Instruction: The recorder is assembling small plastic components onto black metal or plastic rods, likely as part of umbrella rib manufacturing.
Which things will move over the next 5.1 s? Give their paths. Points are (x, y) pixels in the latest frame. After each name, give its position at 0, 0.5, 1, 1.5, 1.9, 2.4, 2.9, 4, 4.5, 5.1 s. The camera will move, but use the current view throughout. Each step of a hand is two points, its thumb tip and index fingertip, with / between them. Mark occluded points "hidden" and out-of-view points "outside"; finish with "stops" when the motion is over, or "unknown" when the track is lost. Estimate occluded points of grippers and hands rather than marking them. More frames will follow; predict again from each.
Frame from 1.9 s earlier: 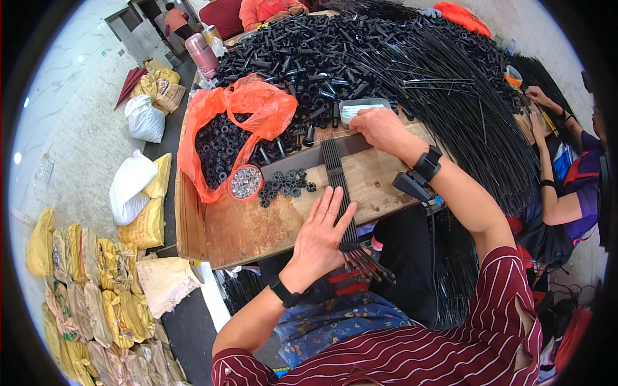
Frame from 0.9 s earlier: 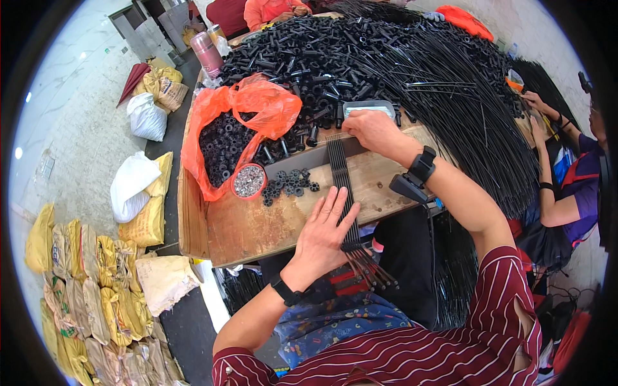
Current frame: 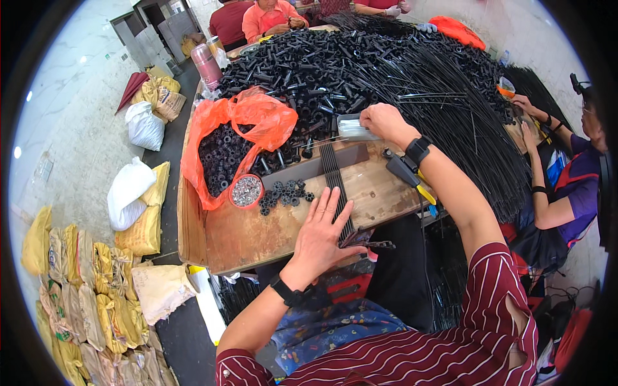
bundle of black umbrella ribs: (340, 203) (345, 213) (342, 225) (340, 222) (342, 221) (347, 220) (352, 221) (226, 169) (277, 211) (341, 275)
thin silver tie wire: (338, 136) (353, 120) (371, 182) (369, 176) (371, 177) (369, 182) (374, 193) hidden hidden hidden
left hand: (360, 249)/(351, 202) (366, 243)/(371, 235) (352, 198)/(358, 181) (348, 194)/(352, 179) (353, 197)/(357, 178) (356, 200)/(363, 186) (368, 210)/(371, 201) (203, 150)/(237, 153) (210, 135)/(199, 136) (338, 284)/(321, 292)
right hand: (367, 123)/(365, 123) (379, 121)/(376, 118) (401, 184)/(394, 178) (399, 176)/(392, 170) (409, 176)/(399, 169) (413, 178)/(402, 170) (400, 187)/(395, 173) (333, 180)/(328, 173) (349, 268)/(346, 267) (360, 261)/(364, 269)

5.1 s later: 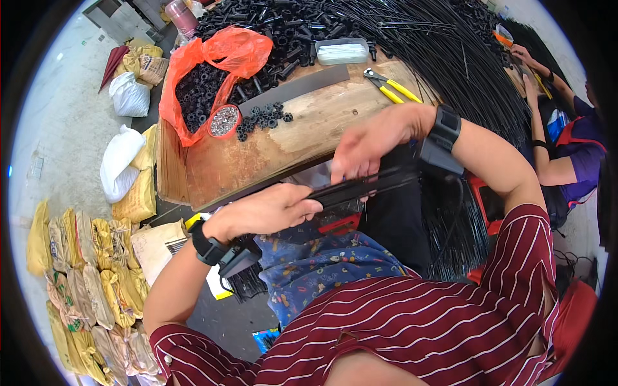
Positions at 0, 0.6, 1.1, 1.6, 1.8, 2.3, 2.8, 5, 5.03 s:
bundle of black umbrella ribs: (323, 198) (297, 117) (318, 136) (346, 93) (319, 144) (300, 146) (306, 148) stops
left hand: (321, 208)/(304, 219) (311, 112)/(307, 137) (337, 90)/(341, 102) outside outside outside outside (275, 84)/(270, 74) (286, 79)/(283, 71)
right hand: (342, 178)/(349, 191) (354, 102)/(322, 74) (359, 19)/(334, 34) (336, 27)/(330, 51) (308, 114)/(309, 133) (287, 135)/(291, 152) (292, 139)/(295, 155) (299, 147)/(303, 165) (296, 149)/(301, 167)

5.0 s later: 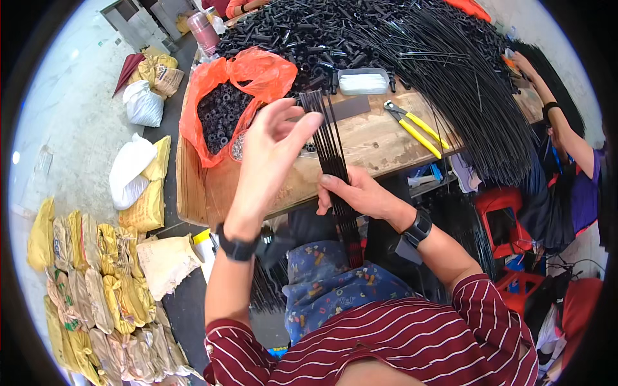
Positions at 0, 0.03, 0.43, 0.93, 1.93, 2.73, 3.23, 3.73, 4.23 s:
bundle of black umbrella ribs: (335, 179) (334, 177) (341, 168) (378, 185) (380, 190) (370, 206) (366, 207) stops
thin silver tie wire: hidden hidden hidden hidden (358, 149) (339, 157) (341, 151) stops
left hand: (308, 117)/(301, 105) (317, 112)/(312, 103) (345, 118)/(341, 111) (373, 117)/(377, 128) (330, 83)/(318, 80) (329, 139)/(321, 132) stops
right hand: (324, 177)/(326, 194) (321, 179)/(324, 196) (330, 176)/(327, 190) (367, 148)/(356, 151) (359, 151)/(349, 163) (343, 164)/(336, 168) (336, 170)/(331, 168) stops

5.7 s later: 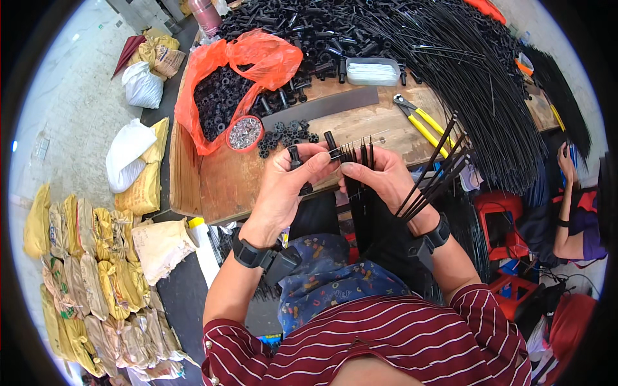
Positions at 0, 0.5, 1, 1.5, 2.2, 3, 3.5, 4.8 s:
bundle of black umbrella ribs: (367, 207) (366, 208) (365, 208) (360, 207) (342, 194) (338, 195) (338, 201) (349, 220)
short black plastic notched hub: (332, 148) (330, 150) (332, 147) (329, 148) (326, 149) (327, 150) (324, 161) (321, 174)
black plastic runner sleeve: (298, 168) (297, 171) (302, 172) (301, 169) (292, 167) (292, 169) (287, 173) (304, 142)
left hand: (322, 158)/(326, 147) (322, 166)/(322, 149) (333, 169)/(331, 146) (332, 162)/(328, 145) (320, 159)/(320, 144) (320, 168)/(323, 150) (314, 176)/(317, 156) (295, 99)/(330, 111)
right hand: (345, 166)/(339, 164) (344, 169)/(336, 167) (345, 168)/(338, 163) (340, 170)/(337, 162) (339, 165)/(328, 162) (340, 169)/(333, 171) (332, 177)/(323, 177) (336, 183)/(325, 191)

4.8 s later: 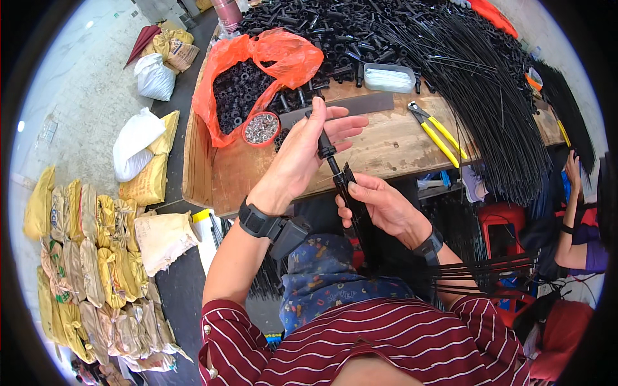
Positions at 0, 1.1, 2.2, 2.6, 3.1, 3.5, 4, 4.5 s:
bundle of black umbrella ribs: (361, 220) (363, 221) (366, 222) (366, 222) (365, 221) (360, 223) (357, 207) (349, 196)
thin silver tie wire: hidden hidden hidden (335, 167) (334, 170) (327, 172) (330, 154) hidden
short black plastic notched hub: (337, 173) (340, 170) (342, 167) (341, 164) (341, 168) (333, 169) (335, 151) (347, 135)
black plastic runner sleeve: (323, 140) (326, 141) (331, 144) (330, 140) (330, 142) (324, 144) (327, 127) (342, 110)
left hand: (317, 98)/(349, 113) (335, 139)/(335, 130) (342, 152)/(340, 138) (346, 171)/(346, 153) (344, 175)/(344, 154) (345, 172)/(338, 151) (333, 157)/(342, 136) (359, 166)/(346, 135)

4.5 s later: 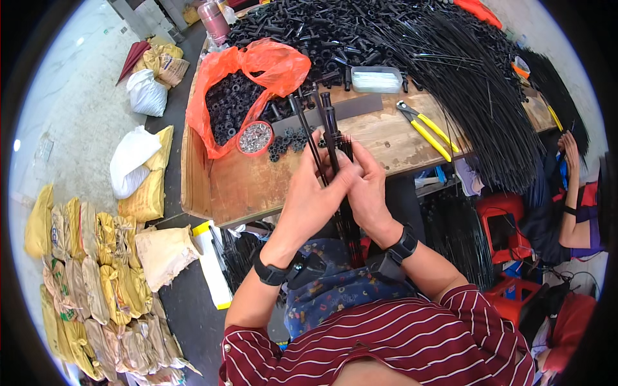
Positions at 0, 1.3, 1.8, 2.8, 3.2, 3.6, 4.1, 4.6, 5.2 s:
bundle of black umbrella ribs: (343, 198) (314, 187) (312, 187) (306, 195) (305, 195) (306, 194) (306, 195) (310, 193) (316, 193)
thin silver tie wire: hidden (315, 138) (310, 140) (310, 145) (310, 146) (309, 143) (309, 146) (315, 149) (320, 157)
short black plastic notched hub: (336, 138) (304, 142) (301, 141) (299, 146) (297, 146) (295, 145) (298, 148) (303, 150) (309, 153)
black plastic runner sleeve: (329, 114) (295, 114) (291, 114) (288, 121) (285, 121) (282, 122) (285, 124) (290, 126) (298, 127)
left hand: (350, 167)/(335, 138) (293, 131)/(312, 132) (289, 134)/(302, 131) (286, 143)/(300, 140) (289, 139)/(307, 136) (285, 140)/(302, 138) (284, 141)/(304, 139) (296, 145)/(310, 141) (301, 148)/(319, 141)
right hand: (336, 155)/(332, 140) (312, 154)/(310, 162) (306, 156)/(307, 159) (302, 164)/(301, 150) (300, 164)/(298, 148) (296, 163)/(299, 156) (303, 162)/(304, 166) (306, 163)/(309, 164) (321, 172)/(315, 177)

